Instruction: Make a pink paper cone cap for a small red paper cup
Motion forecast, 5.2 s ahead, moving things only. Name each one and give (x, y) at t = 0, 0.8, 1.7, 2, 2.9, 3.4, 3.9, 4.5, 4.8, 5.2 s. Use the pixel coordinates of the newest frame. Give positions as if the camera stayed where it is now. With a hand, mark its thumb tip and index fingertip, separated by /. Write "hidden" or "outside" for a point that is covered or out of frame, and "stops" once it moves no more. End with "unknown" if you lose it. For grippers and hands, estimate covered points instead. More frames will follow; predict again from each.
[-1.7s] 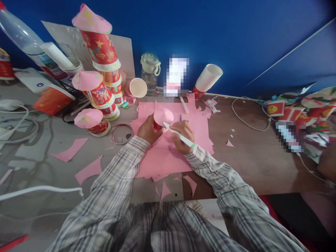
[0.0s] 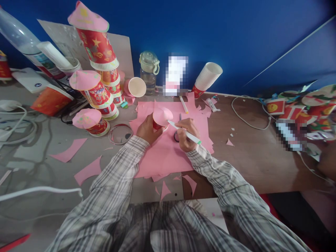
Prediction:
white marker with green end: (185, 132) (185, 133) (191, 125) (184, 121) (181, 123) (182, 122) (183, 121) (182, 122) (182, 124) (182, 126)
right hand: (175, 131)/(172, 126) (176, 131)/(172, 126) (183, 125)/(178, 114) (176, 123)/(176, 110) (173, 124)/(174, 113) (174, 124)/(175, 113) (175, 120)/(176, 111) (174, 122)/(175, 112) (174, 124)/(175, 114) (174, 126)/(175, 116)

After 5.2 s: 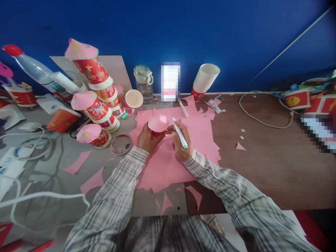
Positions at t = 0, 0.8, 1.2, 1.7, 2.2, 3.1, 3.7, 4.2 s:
white marker with green end: (180, 134) (181, 132) (182, 133) (187, 134) (182, 133) (181, 131) (185, 130) (183, 124)
right hand: (171, 134)/(172, 123) (173, 130)/(165, 126) (173, 130)/(169, 128) (176, 130)/(173, 129) (172, 131)/(168, 129) (171, 128)/(168, 127) (176, 127)/(171, 123) (171, 123)/(175, 117)

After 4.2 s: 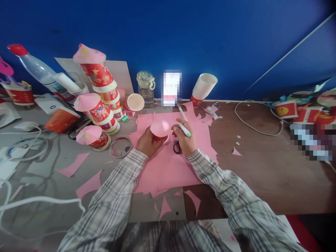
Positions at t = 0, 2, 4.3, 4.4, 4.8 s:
white marker with green end: (183, 129) (183, 126) (183, 144) (184, 148) (182, 147)
left hand: (165, 139)/(157, 126) (151, 129)/(159, 126) unknown
right hand: (172, 127)/(175, 121) (169, 130)/(173, 118) (172, 140)/(171, 136) (172, 141)/(169, 139) (171, 140)/(167, 142)

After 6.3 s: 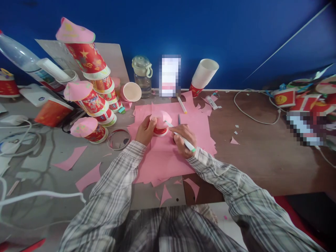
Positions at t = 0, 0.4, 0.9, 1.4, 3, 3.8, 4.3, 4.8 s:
white marker with green end: (181, 138) (182, 139) (179, 137) (178, 138) (182, 144) (175, 142) (177, 144) (177, 145)
right hand: (172, 136)/(165, 131) (172, 139)/(164, 132) (169, 136)/(162, 130) (167, 136)/(160, 131) (172, 144)/(164, 136) (167, 141)/(159, 134) (169, 143)/(161, 137) (168, 144)/(161, 137)

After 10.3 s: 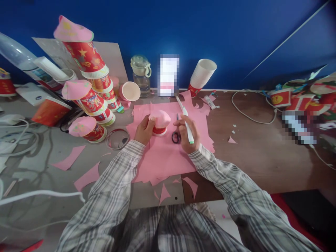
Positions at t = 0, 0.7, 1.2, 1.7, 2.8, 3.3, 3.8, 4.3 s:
white marker with green end: (188, 127) (183, 119) (180, 122) (179, 126) (179, 127) (180, 123) stops
left hand: (153, 117)/(157, 117) (154, 119)/(156, 116) (165, 133)/(155, 115) (163, 129)/(153, 114) (164, 128)/(154, 114) (163, 130)/(157, 117) (148, 117)/(156, 118) (151, 117)/(157, 117)
right hand: (180, 127)/(177, 115) (173, 120)/(173, 112) (171, 121)/(171, 114) (169, 125)/(170, 118) (168, 129)/(170, 119) (167, 126)/(172, 114) stops

